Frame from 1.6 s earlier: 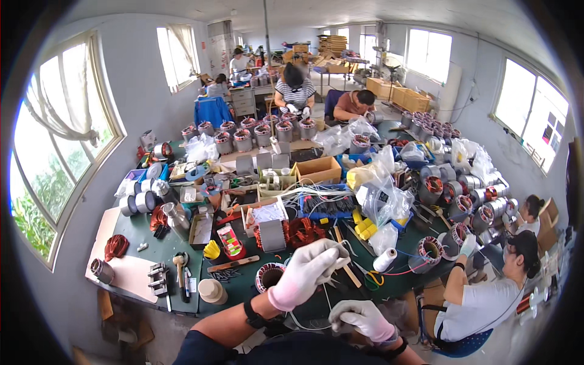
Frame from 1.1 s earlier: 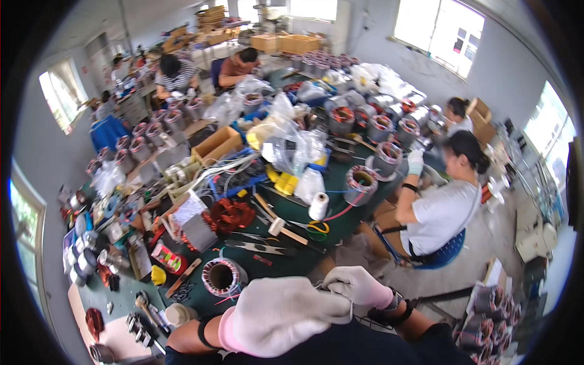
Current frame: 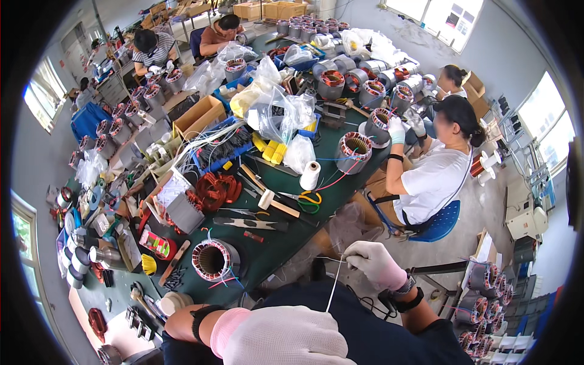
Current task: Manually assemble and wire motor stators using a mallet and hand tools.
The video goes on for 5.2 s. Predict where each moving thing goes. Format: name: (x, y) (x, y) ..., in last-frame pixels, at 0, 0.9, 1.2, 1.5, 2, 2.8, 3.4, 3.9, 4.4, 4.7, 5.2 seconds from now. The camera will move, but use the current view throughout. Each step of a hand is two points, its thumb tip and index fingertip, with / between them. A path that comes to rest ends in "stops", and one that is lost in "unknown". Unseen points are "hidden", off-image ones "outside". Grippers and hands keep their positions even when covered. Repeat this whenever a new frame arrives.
white lacing cord: (335, 283) (341, 226) (341, 228) (339, 228) (334, 228) (319, 247) (320, 246) (324, 242) (320, 252) (302, 254) (276, 256)
metal lacing needle: (330, 259) (344, 227) (344, 228) (342, 229) (336, 228) (326, 241) (322, 246) (324, 235) (302, 238) (290, 240) (271, 242)
left hand: outside (329, 234)/(335, 222) (329, 234)/(336, 222) (327, 234)/(332, 224) (323, 236)/(327, 224) (303, 248)/(309, 242) (233, 256)/(233, 238) (209, 292)/(213, 287) (225, 340)/(227, 339) (227, 334)/(227, 330) (229, 303)/(229, 295)
right hand: (350, 259)/(346, 257) (355, 229)/(353, 222) (354, 230)/(352, 224) (350, 231)/(347, 223) (343, 231)/(340, 225) (328, 248)/(323, 242) (341, 248)/(335, 239) (339, 238)/(335, 241) (320, 237)/(315, 240) (294, 258)/(290, 257) (278, 250)/(274, 250)

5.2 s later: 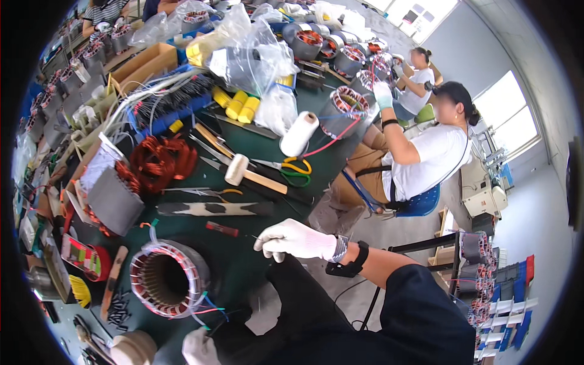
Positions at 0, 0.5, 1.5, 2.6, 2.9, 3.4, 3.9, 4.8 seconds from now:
stator with copper windings and colored leads: (170, 278) (170, 278) (176, 288) (178, 288) (175, 287) (176, 288) (171, 294) (178, 297)
white lacing cord: (265, 257) (275, 294) (243, 320) (244, 321) (241, 318) (244, 319) (246, 324) (251, 333)
metal lacing needle: (254, 237) (279, 292) (207, 299) (201, 292) (192, 289) (194, 286) hidden hidden
left hand: (207, 339)/(204, 327) (195, 325)/(185, 317) (173, 303)/(162, 293) (180, 302)/(166, 293) (178, 301)/(166, 294) (183, 301)/(172, 297) (171, 312)/(164, 306) (253, 348)/(250, 319)
right hand: (268, 248)/(259, 249) (290, 284)/(285, 281) (222, 302)/(214, 296) (214, 293)/(207, 290) (206, 288)/(197, 287) (209, 283)/(199, 280) (199, 304)/(190, 300) (291, 349)/(285, 349)

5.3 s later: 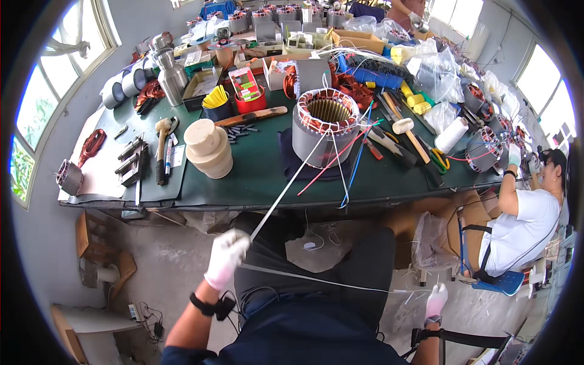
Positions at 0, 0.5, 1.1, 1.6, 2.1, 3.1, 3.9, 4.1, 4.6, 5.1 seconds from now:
white lacing cord: (274, 205) (351, 255) (321, 195) (322, 190) (316, 163) (311, 219) (317, 192) (318, 220) (339, 185) (322, 172)
metal lacing needle: hidden hidden hidden hidden hidden (329, 239) (338, 242) (341, 243) (333, 219) (324, 195)
left hand: (246, 240)/(249, 242) (308, 164)/(298, 158) (311, 226)/(309, 224) (321, 184)/(327, 177) (307, 173)/(311, 174) (310, 256)/(314, 237) (309, 213)/(317, 212) (312, 249)/(317, 249) (310, 161)/(314, 163) (313, 170)/(323, 175)
right hand: (436, 287)/(437, 284) (392, 313)/(406, 317) (351, 218)/(351, 197) (322, 213)/(321, 197) (340, 166)/(345, 152) (340, 216)/(333, 212) (327, 227)/(325, 217) (345, 213)/(337, 212) (345, 225)/(343, 217) (339, 212)/(331, 199)

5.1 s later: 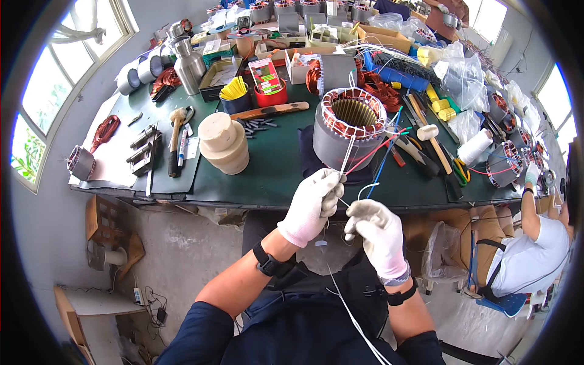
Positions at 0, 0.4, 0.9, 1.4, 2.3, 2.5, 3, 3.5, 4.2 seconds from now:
stator with copper windings and colored leads: (349, 128) (349, 128) (349, 128) (349, 128) (349, 128) (349, 128) (349, 128) (359, 128) (360, 120)
white lacing cord: (345, 178) (343, 176) (346, 171) (349, 176) (347, 212) (352, 230) (370, 202) (381, 242) (351, 200)
left hand: (336, 174)/(345, 180) (336, 176)/(340, 179) (336, 186)/(341, 181) (342, 191)/(348, 186) (341, 224)/(343, 234) (345, 239)/(349, 249) (349, 255)/(352, 243) (356, 140)/(360, 129) (362, 142)/(364, 131)
right hand: (359, 222)/(352, 208) (352, 188)/(346, 186) (347, 188)/(347, 175) (357, 187)/(347, 192) (343, 242)/(349, 242) (348, 262)/(354, 261) (374, 232)/(362, 229) (394, 313)/(394, 304) (392, 140)/(375, 152)

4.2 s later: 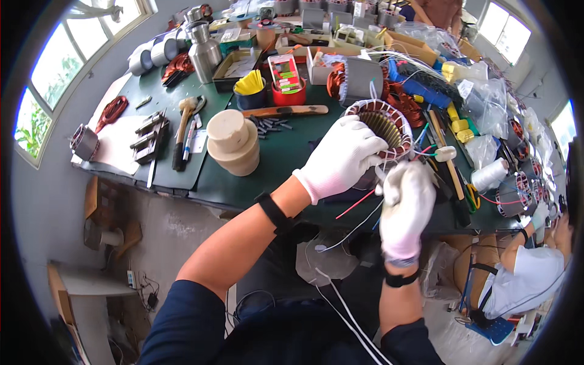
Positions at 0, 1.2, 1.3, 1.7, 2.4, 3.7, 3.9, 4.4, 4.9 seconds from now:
stator with copper windings and colored leads: (379, 137) (367, 145) stops
white lacing cord: (360, 224) (380, 301) (376, 282) (356, 264) (358, 257) (334, 255) (311, 247) (303, 219) (320, 252)
metal lacing needle: hidden hidden (390, 287) (373, 286) (357, 285) hidden hidden hidden hidden
left hand: (378, 162)/(382, 150) (340, 239)/(356, 218) (343, 254)/(356, 237) (258, 270)/(261, 260) (253, 305)/(256, 302) (330, 253)/(336, 256) (304, 224)/(311, 226) (301, 194)/(308, 196) (316, 217)/(323, 218)
right hand: (413, 168)/(393, 179) (420, 359)/(413, 360) (410, 303)/(407, 300) (375, 289)/(370, 289) (365, 295)/(363, 295) (358, 282)/(363, 273) (375, 298)/(382, 292) (367, 322)/(374, 319) (359, 263)/(360, 252)

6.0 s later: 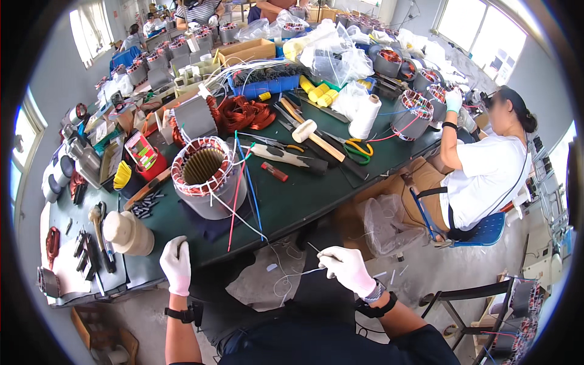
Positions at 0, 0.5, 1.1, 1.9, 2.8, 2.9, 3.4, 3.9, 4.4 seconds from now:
white lacing cord: (279, 265) (288, 267) (222, 280) (233, 288) (249, 296) (244, 296) (230, 278) (228, 278) (258, 272)
metal lacing needle: (314, 248) (336, 227) hidden hidden (279, 270) (272, 271) hidden hidden hidden
beige stepped forming plug: (129, 234) (129, 234) (129, 234) (129, 234) (88, 241) (92, 224) (102, 207) stops
left hand: (181, 243)/(183, 239) (177, 246)/(179, 241) (181, 250)/(181, 245) (130, 228)/(115, 211) (82, 222)/(68, 218) (87, 207)/(74, 202) (94, 195)/(78, 184) (199, 196)/(198, 170) (206, 196)/(206, 179)
right hand: (323, 260)/(318, 258) (348, 244)/(345, 236) outside/(254, 357) (295, 296)/(289, 291) (298, 272)/(292, 271) (291, 273)/(284, 271) (271, 281)/(262, 274) outside (246, 186)/(254, 180)

